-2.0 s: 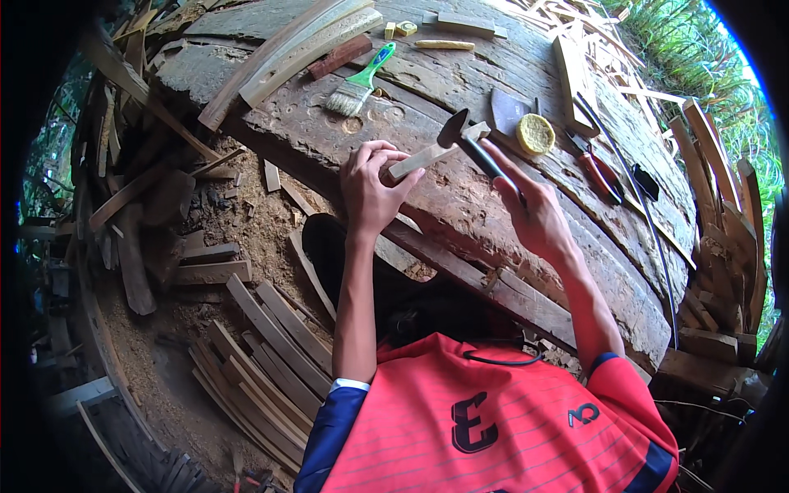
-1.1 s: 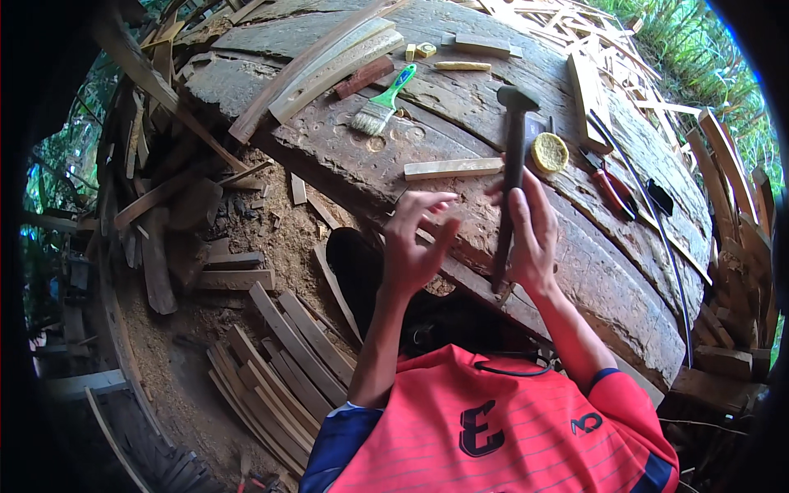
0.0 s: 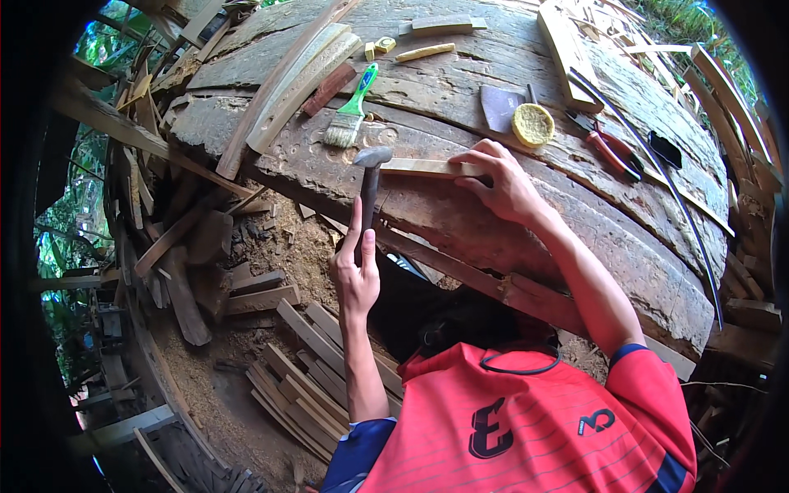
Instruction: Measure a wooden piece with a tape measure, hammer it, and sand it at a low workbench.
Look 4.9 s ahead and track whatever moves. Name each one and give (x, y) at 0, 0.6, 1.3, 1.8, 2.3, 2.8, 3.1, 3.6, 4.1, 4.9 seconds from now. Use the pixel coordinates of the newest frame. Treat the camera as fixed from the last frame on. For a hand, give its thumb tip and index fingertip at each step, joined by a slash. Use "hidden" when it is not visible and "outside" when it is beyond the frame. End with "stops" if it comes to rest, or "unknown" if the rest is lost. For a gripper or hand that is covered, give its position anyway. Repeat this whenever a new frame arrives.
hammer with dark handle: (369, 200) (357, 216) (364, 207) (383, 198) (369, 212) (379, 202) (394, 196) (431, 198) (448, 199) (464, 206)
left hand: (372, 230)/(358, 200) (368, 249)/(340, 221) (377, 246)/(352, 216) (381, 240)/(366, 210) (369, 247)/(354, 218) (370, 239)/(361, 206) (385, 233)/(376, 197) (412, 246)/(414, 210) (430, 241)/(434, 205) (448, 248)/(449, 214)
right hand: (461, 183)/(455, 166) (458, 184)/(452, 166) (459, 185)/(454, 166) (460, 185)/(455, 166) (457, 186)/(451, 168) (458, 187)/(453, 169) (459, 187)/(455, 170) (458, 187)/(455, 150) (464, 187)/(454, 138) (465, 187)/(456, 135)

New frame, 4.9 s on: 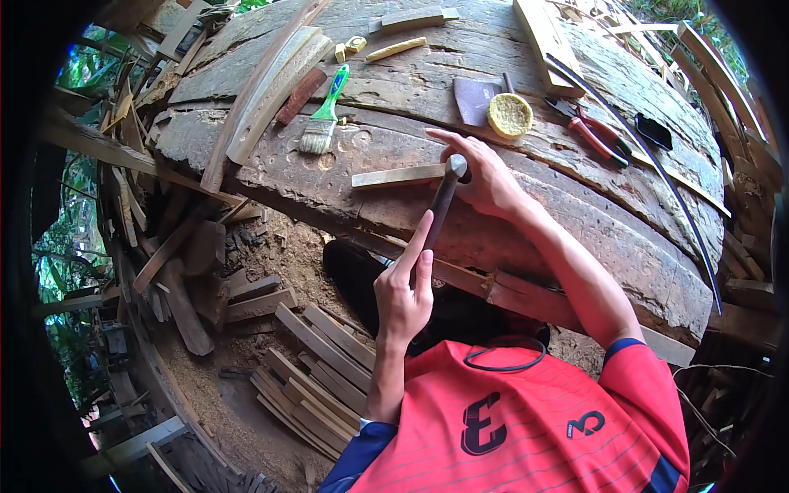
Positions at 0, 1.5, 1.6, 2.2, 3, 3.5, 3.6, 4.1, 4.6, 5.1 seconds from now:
hammer with dark handle: (441, 205) (386, 218) (386, 214) (361, 210) (369, 204) (382, 212) (377, 206) (365, 206) (364, 206) (374, 210)
left hand: (428, 249)/(426, 214) (393, 260)/(375, 226) (388, 255)/(370, 224) (371, 253)/(346, 222) (378, 251)/(358, 214) (386, 254)/(365, 221) (383, 253)/(365, 219) (369, 252)/(350, 219) (366, 252)/(344, 220) (377, 256)/(359, 222)

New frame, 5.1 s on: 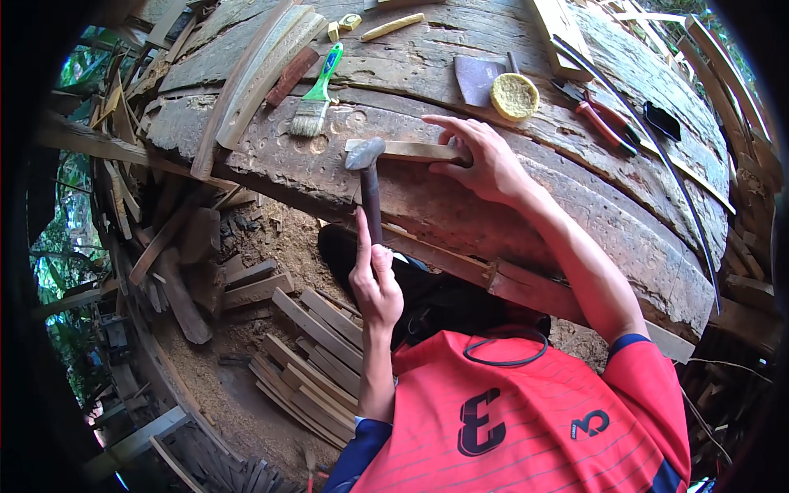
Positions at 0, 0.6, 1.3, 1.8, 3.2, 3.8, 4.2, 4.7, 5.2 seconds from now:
hammer with dark handle: (370, 195) (327, 162) (330, 138) stops
short pale wooden piece: (408, 150) (403, 157) (416, 172) (429, 185) (427, 155) (408, 160) (385, 180) (397, 190) (414, 192)
purple-grey sandpaper sheet: (476, 79) (476, 79) (476, 79) (476, 79) (483, 72) (466, 138) (453, 151) (456, 163) (388, 166)
left hand: (374, 243)/(354, 207) (325, 195)/(316, 162) (401, 168)/(391, 147) (417, 197)/(411, 179) (424, 167)/(403, 155) (468, 180)/(458, 138) (444, 179)/(425, 178) (465, 201)/(461, 159) (418, 194)/(410, 161)
right hand: (437, 170)/(425, 120) (440, 167)/(430, 145) (432, 181)/(426, 136) (462, 114)/(444, 103) (475, 100)/(478, 87) (489, 170)/(477, 120) (475, 178)/(480, 118) (480, 191)/(487, 177) (463, 205)/(477, 187)

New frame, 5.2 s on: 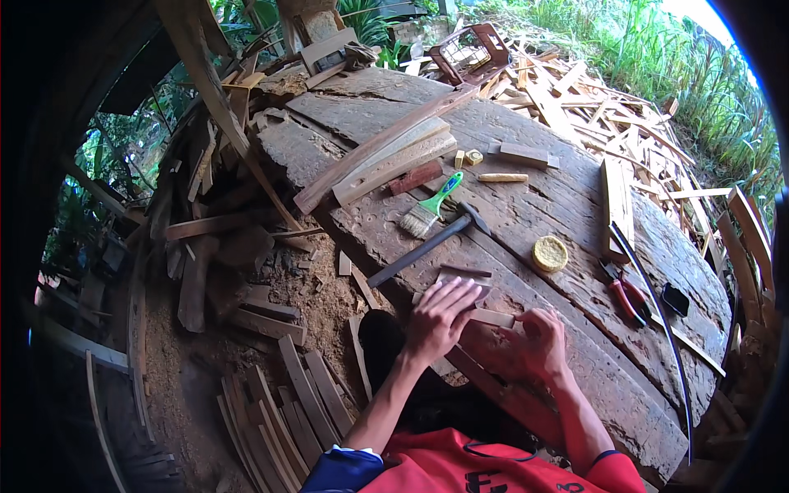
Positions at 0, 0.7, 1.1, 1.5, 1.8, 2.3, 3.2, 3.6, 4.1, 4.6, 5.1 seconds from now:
short pale wooden piece: (475, 313) (491, 309) (467, 288) (468, 288) (491, 305) (472, 291) (493, 308) (492, 298) (490, 303) (475, 287) (479, 285)
purple-grey sandpaper sheet: (464, 286) (472, 289) (493, 305) (492, 302) (475, 283) (501, 295) (471, 277) (465, 273) (461, 267) (494, 293) (502, 297)
left hand: (477, 315)/(482, 288) (492, 311)/(492, 294) (507, 325)/(508, 310) (506, 332)/(512, 317) (492, 303)/(493, 288) (509, 322)/(516, 311) (482, 300)/(486, 286) (478, 300)/(485, 283) (481, 288)/(479, 273) (506, 322)/(512, 305) (517, 321)/(519, 309)

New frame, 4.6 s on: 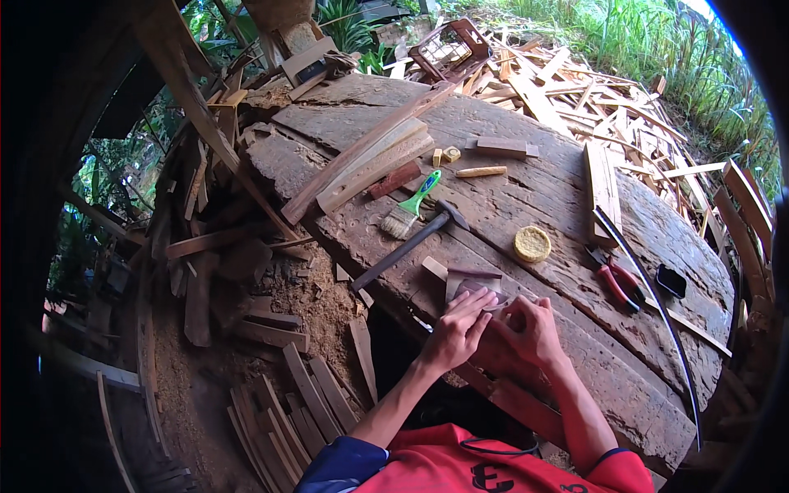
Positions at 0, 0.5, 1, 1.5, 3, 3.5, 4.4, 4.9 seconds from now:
short pale wooden piece: (454, 282) (458, 280) (477, 298) (465, 289) (452, 284) (477, 299) (465, 291) (456, 284)
purple-grey sandpaper sheet: (473, 287) (482, 290) (455, 266) (425, 250) (476, 283) (461, 277) (432, 254) (489, 289)
left hand: (488, 315)/(493, 298) (499, 313)/(502, 301) (466, 284)/(468, 276) (444, 262)/(445, 255) (493, 308)/(496, 295) (475, 298)/(480, 288) (452, 278)/(453, 263) (502, 325)/(510, 305)

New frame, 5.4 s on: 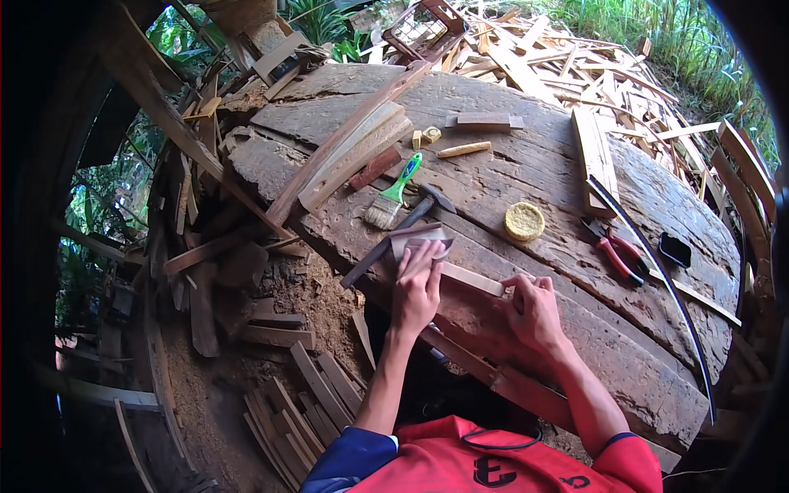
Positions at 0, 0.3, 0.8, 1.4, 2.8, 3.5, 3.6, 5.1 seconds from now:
purple-grey sandpaper sheet: (419, 243) (431, 252) (432, 244) (424, 238) (430, 244) (429, 246) (465, 265) (469, 263)
left hand: (440, 263)/(441, 245) (451, 277)/(454, 259) (455, 266)/(457, 251) (442, 254)/(444, 244) (452, 270)/(457, 255) (456, 267)/(458, 255) (475, 286)/(477, 269) (485, 296)/(489, 275)

